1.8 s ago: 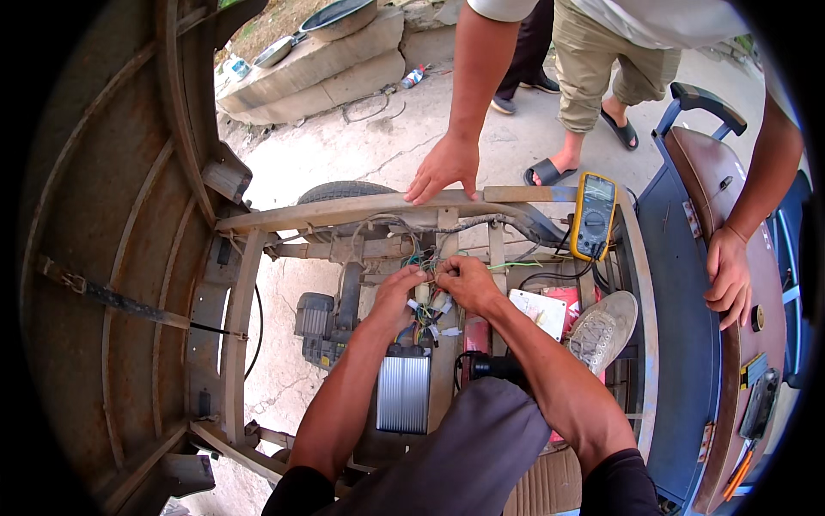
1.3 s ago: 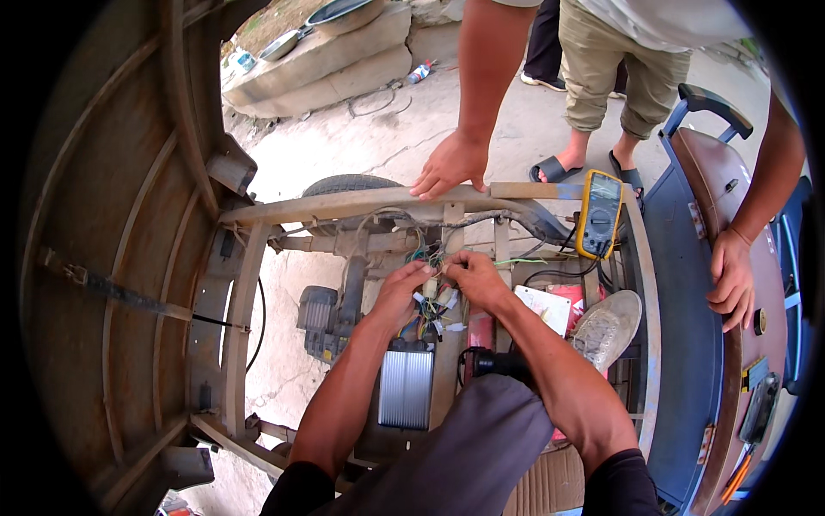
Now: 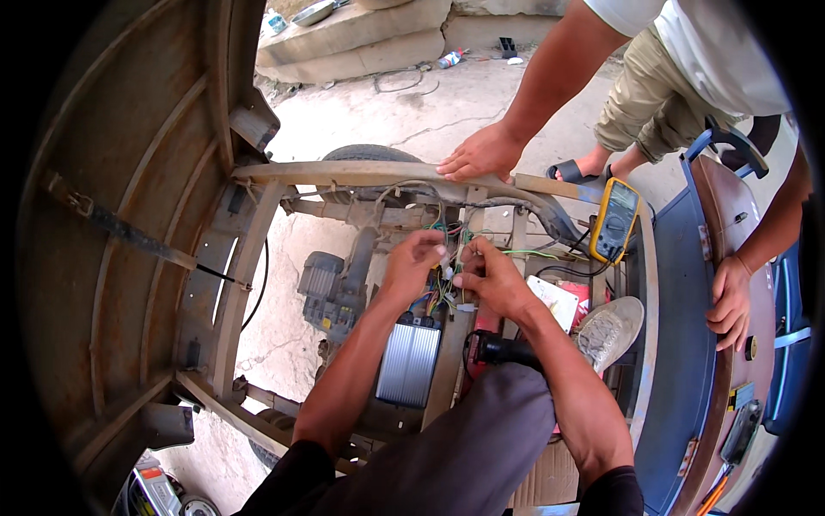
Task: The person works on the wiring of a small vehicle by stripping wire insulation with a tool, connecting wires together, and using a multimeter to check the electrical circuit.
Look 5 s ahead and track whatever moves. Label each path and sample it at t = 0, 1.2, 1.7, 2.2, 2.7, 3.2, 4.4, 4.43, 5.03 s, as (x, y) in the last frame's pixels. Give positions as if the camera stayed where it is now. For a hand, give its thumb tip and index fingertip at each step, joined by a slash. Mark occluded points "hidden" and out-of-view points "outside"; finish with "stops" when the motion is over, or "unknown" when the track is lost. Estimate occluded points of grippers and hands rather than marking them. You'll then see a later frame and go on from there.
left hand: (444, 252)/(445, 243) (437, 289)/(432, 287) (414, 283)/(415, 284) (423, 289)/(410, 268) (449, 288)/(445, 279) (430, 292)/(424, 281) (421, 301)/(432, 283) (422, 304)/(433, 284) (422, 310)/(423, 305)
right hand: (458, 281)/(465, 264) (478, 255)/(475, 266) (483, 250)/(475, 261) (491, 249)/(486, 260) (489, 253)/(484, 264) (494, 256)/(489, 267) stops

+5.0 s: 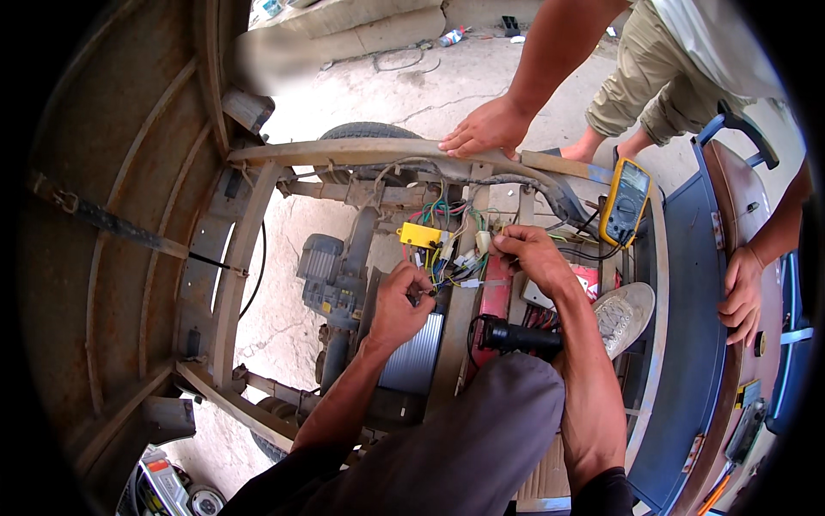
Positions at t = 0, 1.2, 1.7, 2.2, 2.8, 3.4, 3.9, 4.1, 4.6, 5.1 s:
left hand: (425, 294)/(425, 288) (454, 266)/(449, 254) (436, 262)/(437, 263) (433, 258)/(438, 261) (423, 259)/(431, 263) (403, 248)/(413, 252) (418, 255)/(414, 254) (422, 260)/(418, 256) (448, 274)/(443, 267) (448, 279)/(445, 272)

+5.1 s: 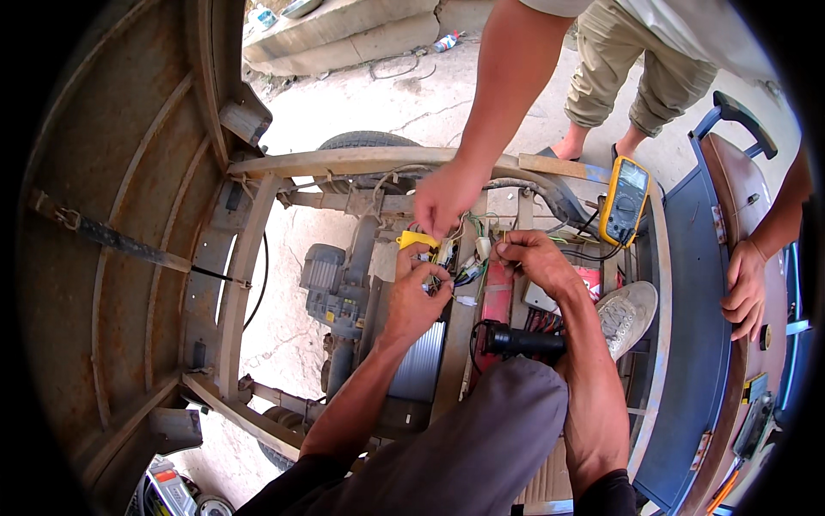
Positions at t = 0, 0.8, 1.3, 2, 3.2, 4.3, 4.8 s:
right hand: (498, 248)/(497, 261) (488, 232)/(482, 220) (478, 278)/(479, 266) (465, 266)/(466, 266) (469, 279)/(470, 275) (477, 257)/(476, 251) (477, 270)/(471, 266)

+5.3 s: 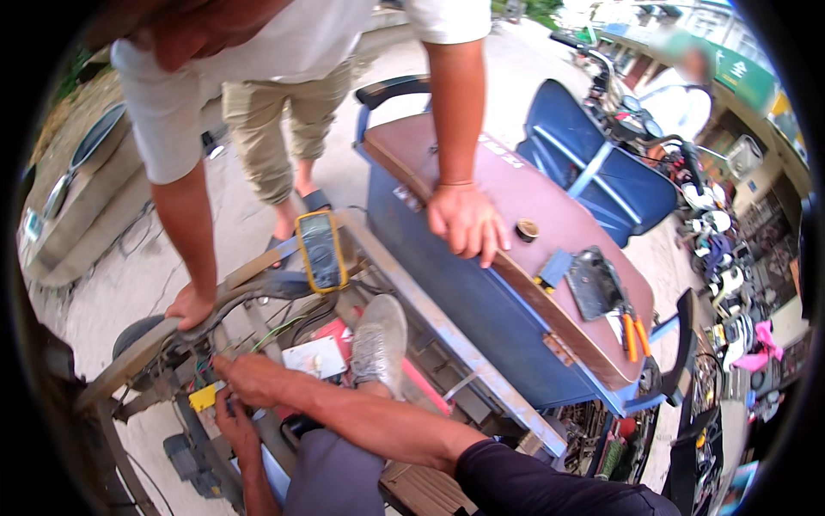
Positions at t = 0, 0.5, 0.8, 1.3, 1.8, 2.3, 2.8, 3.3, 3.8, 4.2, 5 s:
orange-handled wire stripper: (632, 328) (632, 328) (637, 318) (632, 319) (467, 358) (283, 378) (279, 378) (285, 377) (362, 345) (638, 304) (621, 349)
bundle of colored wires with white connectors: (228, 391) (226, 380) (234, 375) (235, 375) (247, 371) (251, 379) (249, 379) (251, 380) (255, 378) (238, 375) (243, 383)
left hand: (234, 397)/(234, 389) (224, 386)/(223, 385) (237, 379)/(236, 376) (242, 382)/(241, 378) (248, 377)/(246, 374) (246, 381)/(248, 380) (250, 382)/(249, 379) (252, 383)/(252, 383) (251, 383)/(248, 376) (237, 381)/(237, 379) (238, 386)/(239, 384)
right hand: (236, 391)/(227, 367) (492, 308)/(511, 286) (632, 317)/(663, 303) (622, 327)/(647, 318) (453, 371)/(453, 322) (299, 389)/(282, 359) (297, 386)/(279, 362) (301, 379)/(293, 366) (349, 364)/(368, 320) (619, 305)/(650, 294) (274, 382)/(274, 375)

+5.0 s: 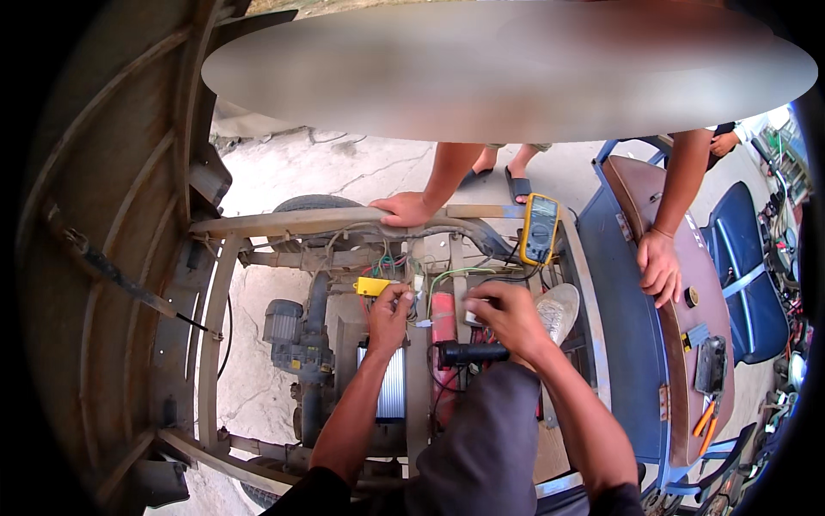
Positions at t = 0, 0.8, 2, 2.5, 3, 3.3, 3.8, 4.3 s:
left hand: (410, 294)/(411, 293) (410, 305)/(413, 298) (392, 297)/(395, 291) (394, 297)/(396, 292) (397, 299)/(400, 294) (402, 300)/(404, 296) (418, 304)/(418, 297) (415, 303)/(417, 303)
right hand: (473, 305)/(472, 300) (430, 283)/(428, 287) (425, 301)/(424, 295) (427, 298)/(427, 296) (429, 295)/(428, 293) (428, 299)/(429, 296) stops

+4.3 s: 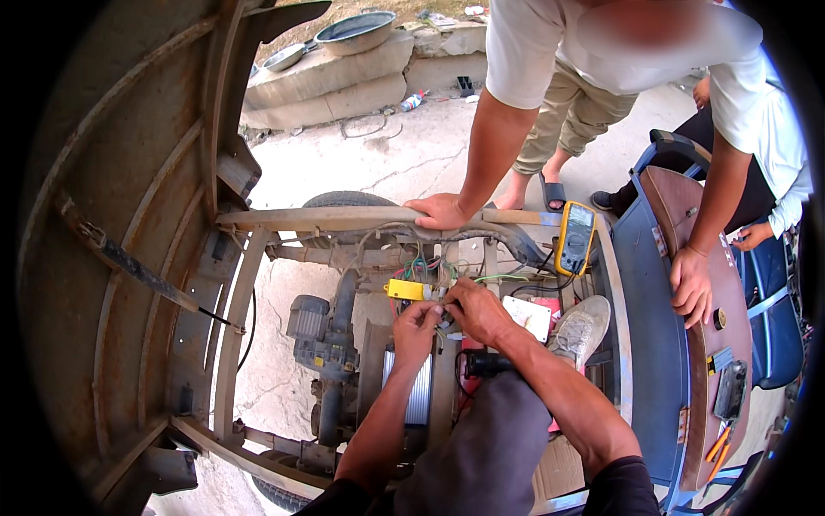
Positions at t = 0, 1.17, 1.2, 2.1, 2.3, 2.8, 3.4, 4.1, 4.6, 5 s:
left hand: (438, 308)/(440, 308) (439, 308)/(440, 308) (439, 309)/(441, 309) (438, 308)/(438, 308) (441, 311)/(437, 300) (437, 308)/(439, 309) (432, 322)/(436, 313) (435, 314)/(435, 309) (423, 304)/(426, 306) (419, 302)/(425, 306)

